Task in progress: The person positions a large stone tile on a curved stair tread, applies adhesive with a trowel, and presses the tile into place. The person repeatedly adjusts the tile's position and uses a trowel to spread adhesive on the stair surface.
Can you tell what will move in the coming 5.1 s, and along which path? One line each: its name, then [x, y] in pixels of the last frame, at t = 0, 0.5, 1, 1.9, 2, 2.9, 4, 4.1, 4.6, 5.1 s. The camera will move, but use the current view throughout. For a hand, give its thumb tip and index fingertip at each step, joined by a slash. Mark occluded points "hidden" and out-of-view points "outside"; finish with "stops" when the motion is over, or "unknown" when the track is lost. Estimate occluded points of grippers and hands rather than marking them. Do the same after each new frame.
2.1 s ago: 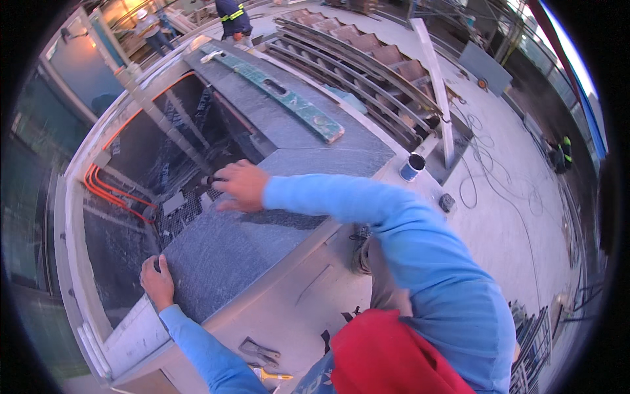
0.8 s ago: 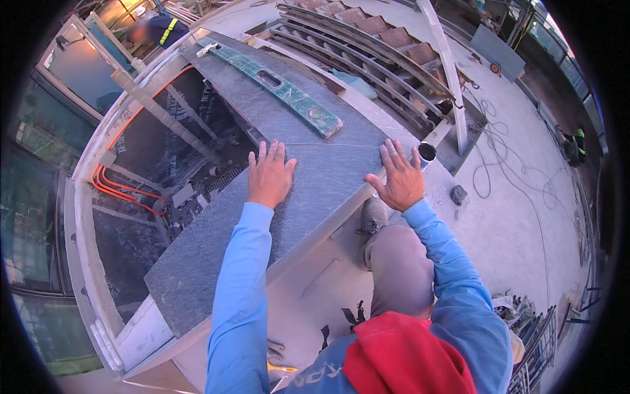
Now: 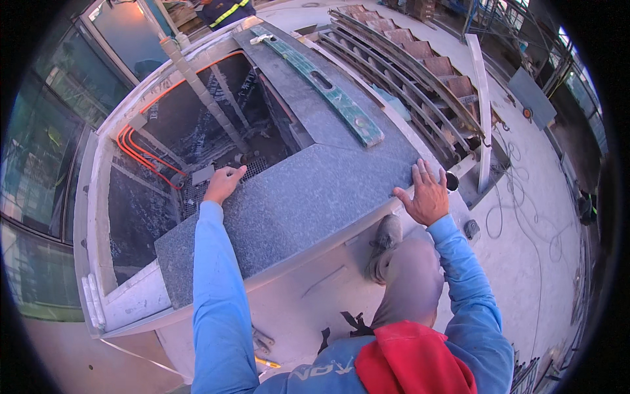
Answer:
large grey stone tile: [282, 207] [279, 223] [269, 229] [279, 226] [279, 226] [279, 222] [280, 220] [281, 221] [269, 206] [262, 208]
left hand: [241, 167]/[235, 175] [238, 177]/[228, 185] [235, 182]/[226, 188] [238, 181]/[232, 182] [239, 180]/[234, 181] [244, 179]/[237, 184] [205, 221]/[193, 213] [200, 230]/[187, 222] [185, 277]/[174, 273] [178, 300]/[171, 294]
right hand: [395, 188]/[415, 164] [244, 191]/[249, 182] [247, 187]/[247, 180] [244, 187]/[250, 181] [244, 187]/[251, 180] [244, 191]/[253, 178] [295, 180]/[310, 149] [301, 180]/[317, 148] [323, 176]/[336, 143] [334, 168]/[341, 139]

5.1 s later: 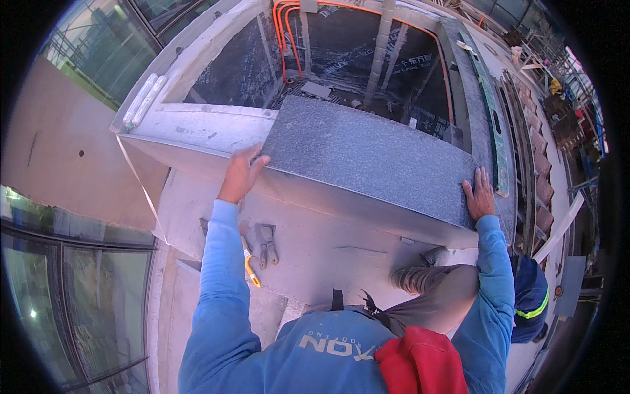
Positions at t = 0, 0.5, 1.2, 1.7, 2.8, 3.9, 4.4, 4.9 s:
large grey stone tile: [366, 156] [369, 156] [380, 160] [382, 159] [405, 165] [430, 177] stops
wide putty knife: [265, 238] [265, 238] [265, 238] [265, 238] [265, 238] [264, 237] [369, 315] [447, 391]
narrow putty knife: [273, 249] [273, 249] [273, 249] [273, 249] [273, 249] [273, 247] [366, 327] [450, 382]
left hand: [267, 157]/[261, 147] [267, 146]/[258, 157] [265, 162]/[250, 149] [265, 162]/[252, 150] [266, 159]/[257, 143] [271, 253]/[259, 250] [359, 323]/[354, 318] [432, 392]/[440, 380]
right hand: [465, 182]/[481, 170] [467, 195]/[480, 177] [472, 234]/[490, 205] [473, 232]/[489, 204] [481, 242]/[499, 229] [412, 349]/[423, 341] [387, 355]/[395, 344] [444, 389]/[439, 388]

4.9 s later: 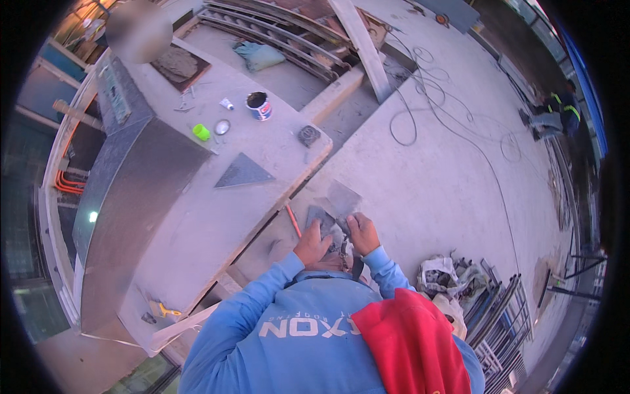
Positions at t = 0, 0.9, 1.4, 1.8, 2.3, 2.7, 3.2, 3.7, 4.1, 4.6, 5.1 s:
wide putty knife: [319, 223] [293, 109] [279, 84] [308, 56] [233, 118] [212, 138] [228, 173] [255, 181] [251, 181] stops
narrow putty knife: [344, 204] [319, 127] [314, 80] [309, 59] [294, 76] [235, 123] [238, 151] [253, 168] [240, 174] [243, 173] [244, 171]
left hand: [331, 236]/[321, 218] [297, 149]/[290, 135] [290, 113]/[278, 108] [303, 97]/[292, 92] [254, 145]/[255, 152] [245, 148]/[237, 152] [252, 177]/[253, 177] [269, 183]/[274, 190] [263, 182]/[268, 192] stops
right hand: [348, 217]/[349, 221] [334, 142]/[338, 138] [329, 94]/[332, 89] [319, 63]/[318, 66] [299, 81]/[295, 80] [253, 122]/[240, 122] [250, 154]/[240, 152] [266, 165]/[260, 166] [258, 163]/[251, 167] [263, 161]/[258, 163] [256, 161]/[252, 163]

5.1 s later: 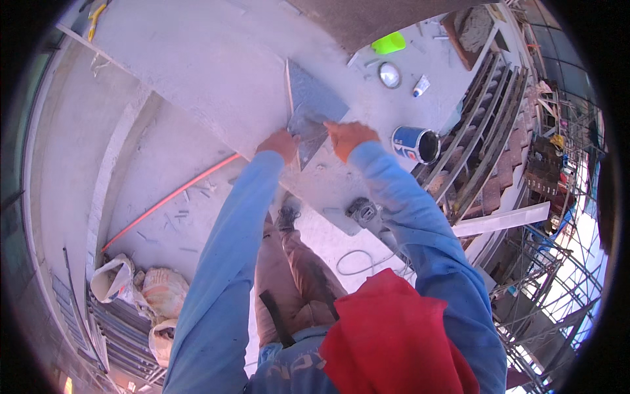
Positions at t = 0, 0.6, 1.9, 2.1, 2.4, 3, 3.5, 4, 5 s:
narrow putty knife: [318, 119] [318, 135] [320, 126] [321, 133] [328, 115] [314, 137] [306, 123] [314, 123] [307, 116]
right hand: [333, 142]/[329, 131] [324, 137]/[321, 125] [330, 139]/[328, 122] [329, 139]/[328, 128] [333, 136]/[332, 119] [329, 148]/[324, 134] [311, 133]/[313, 121] [316, 132]/[316, 127] [317, 126]/[315, 120]

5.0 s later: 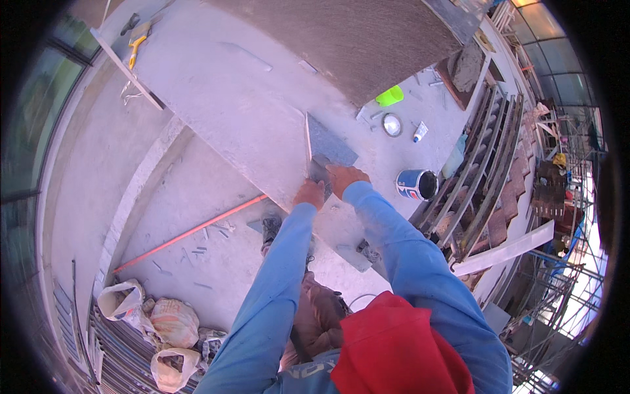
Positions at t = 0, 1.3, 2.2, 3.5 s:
narrow putty knife: [323, 163] [365, 153] [332, 172] [332, 161]
left hand: [323, 183]/[310, 185] [322, 186]/[309, 185] [318, 199]/[306, 190] [319, 198]/[307, 191]
right hand: [331, 172]/[330, 166] [372, 160]/[363, 165] [339, 191]/[333, 170] [337, 186]/[336, 184]

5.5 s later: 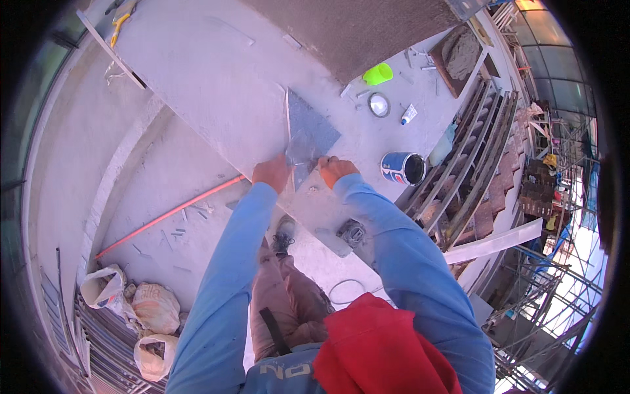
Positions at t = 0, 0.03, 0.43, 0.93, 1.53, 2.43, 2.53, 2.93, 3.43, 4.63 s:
wide putty knife: [298, 152] [299, 152] [301, 144] [304, 142] [310, 142] [305, 147] stops
narrow putty knife: [314, 164] [314, 164] [315, 143] [316, 142] [315, 125] [311, 141] [313, 146] [314, 150] [307, 142] [314, 139]
left hand: [289, 166]/[280, 160] [291, 167]/[281, 160] [297, 163]/[287, 154] [300, 159]/[292, 152] [303, 153]/[295, 153] [305, 158]/[296, 158] [304, 157]/[295, 156] [298, 156]/[292, 155] [301, 157]/[292, 156] [304, 160]/[295, 157]
right hand: [328, 167]/[328, 156] [328, 166]/[328, 155] [322, 146]/[324, 138] [324, 143]/[327, 138] [322, 135]/[326, 132] [319, 144]/[322, 142] [321, 147]/[324, 145] [319, 156]/[323, 154] [314, 154]/[319, 151] [321, 150]/[325, 147]

